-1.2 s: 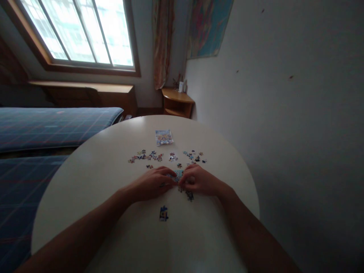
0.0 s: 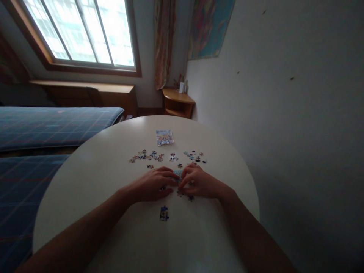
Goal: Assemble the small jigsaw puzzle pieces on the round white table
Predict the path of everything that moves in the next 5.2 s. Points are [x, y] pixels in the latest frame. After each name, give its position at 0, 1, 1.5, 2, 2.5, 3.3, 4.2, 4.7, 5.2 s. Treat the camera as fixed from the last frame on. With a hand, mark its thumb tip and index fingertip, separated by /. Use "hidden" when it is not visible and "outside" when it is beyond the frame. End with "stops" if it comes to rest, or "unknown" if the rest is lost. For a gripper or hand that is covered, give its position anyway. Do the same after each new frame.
multicolored puzzle piece: [180, 193] [183, 190] [183, 191] [184, 189] [192, 184] [199, 182] stops
left hand: [171, 190]/[180, 189] [170, 190]/[179, 189] [170, 191]/[179, 189] [169, 191]/[179, 189] [150, 161]/[152, 162] [159, 167]/[164, 164] [157, 163]/[161, 159] [157, 164]/[159, 162] [151, 163]/[158, 161]
right hand: [181, 193]/[180, 192] [183, 194]/[186, 191] [183, 193]/[188, 190] [185, 192]/[185, 188] [192, 183]/[191, 181] [193, 170]/[191, 168] [190, 171]/[187, 162] stops

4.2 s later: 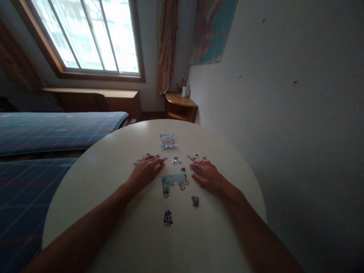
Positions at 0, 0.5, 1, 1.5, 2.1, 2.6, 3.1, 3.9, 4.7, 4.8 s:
left hand: [161, 167]/[165, 163] [161, 168]/[163, 166] [155, 166]/[162, 164] [154, 164]/[156, 163] [142, 158]/[144, 157] [138, 159]/[138, 160] [134, 156]/[136, 156] [141, 154]/[141, 154] [149, 161]/[148, 160] [148, 161]/[148, 160]
right hand: [193, 175]/[190, 166] [193, 175]/[190, 167] [193, 175]/[190, 167] [191, 172]/[189, 165] [188, 161]/[188, 161] [189, 160]/[188, 159] [199, 152]/[199, 151] [199, 152]/[199, 153] stops

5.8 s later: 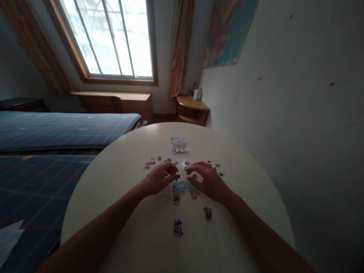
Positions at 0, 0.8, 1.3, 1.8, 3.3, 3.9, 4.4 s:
dark blue puzzle piece: [178, 177] [183, 178] [186, 178] [184, 182] [186, 180] stops
left hand: [176, 175]/[177, 175] [181, 176]/[179, 175] [183, 179]/[183, 178] [184, 179]/[184, 180] stops
right hand: [189, 178]/[186, 172] [187, 180]/[185, 176] [185, 183]/[189, 178] [185, 188]/[187, 180] [185, 187]/[186, 180] [186, 185]/[187, 179] [187, 183]/[187, 177]

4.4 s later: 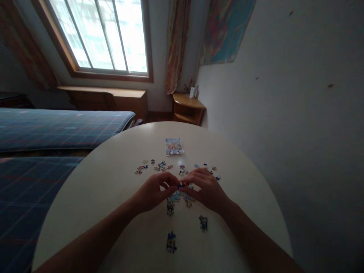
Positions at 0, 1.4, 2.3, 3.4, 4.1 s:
dark blue puzzle piece: [181, 185] [177, 188] [172, 211] [170, 236] [179, 221]
left hand: [177, 188]/[178, 187] [179, 190]/[177, 188] [170, 207]/[177, 192] [166, 213]/[178, 195] [170, 221]/[179, 195]
right hand: [181, 190]/[182, 183] [180, 196]/[177, 188] [179, 218]/[175, 211] [173, 244]/[175, 234] [185, 229]/[181, 221]

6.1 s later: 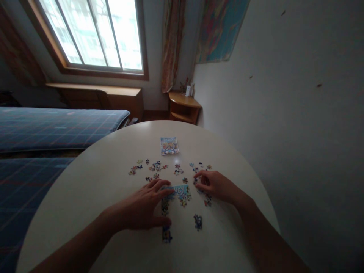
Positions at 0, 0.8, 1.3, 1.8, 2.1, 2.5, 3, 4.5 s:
partly assembled light blue puzzle section: [177, 193] [177, 193] [177, 193] [173, 188] [172, 185] [175, 185] [168, 185] [168, 185]
dark blue puzzle piece: [196, 181] [194, 182] [194, 182] [194, 182] [194, 182] [194, 182] [195, 182] [192, 200]
pink and purple puzzle piece: [177, 167] [177, 166] [177, 165] [178, 163] [183, 179] [183, 205] [184, 204] [186, 205]
left hand: [168, 224]/[177, 192] [173, 221]/[177, 192] [173, 219]/[178, 191] [169, 205]/[173, 188] [162, 195]/[170, 186] [164, 195]/[176, 189] [175, 214]/[190, 209] [173, 217]/[190, 210]
right hand: [196, 185]/[194, 181] [177, 167]/[181, 164] [177, 168]/[178, 165] [180, 166]/[178, 163] [186, 178]/[184, 179] [187, 197]/[185, 195] [195, 185]/[193, 181] [191, 197]/[192, 198]

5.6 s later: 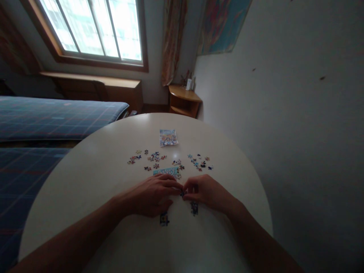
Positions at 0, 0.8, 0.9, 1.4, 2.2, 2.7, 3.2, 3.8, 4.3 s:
dark blue puzzle piece: [184, 193] [185, 194] [185, 194] [185, 194] [185, 199] [187, 207] stops
pink and purple puzzle piece: [181, 193] [182, 195] [182, 195] [182, 194] [183, 201] [184, 209] stops
left hand: [168, 202]/[186, 199] [168, 205]/[186, 199] [169, 205]/[187, 199] [169, 206]/[188, 198] [174, 209]/[188, 203] [175, 216]/[190, 213] [177, 218]/[190, 217] [176, 217]/[188, 217] [176, 216]/[187, 216]
right hand: [185, 199]/[184, 195] [193, 192]/[190, 188] [192, 193]/[187, 189] [187, 197]/[185, 194] [201, 182]/[198, 183] [209, 176]/[207, 175] [206, 186]/[206, 183] [207, 188]/[210, 181] [204, 187]/[211, 180]

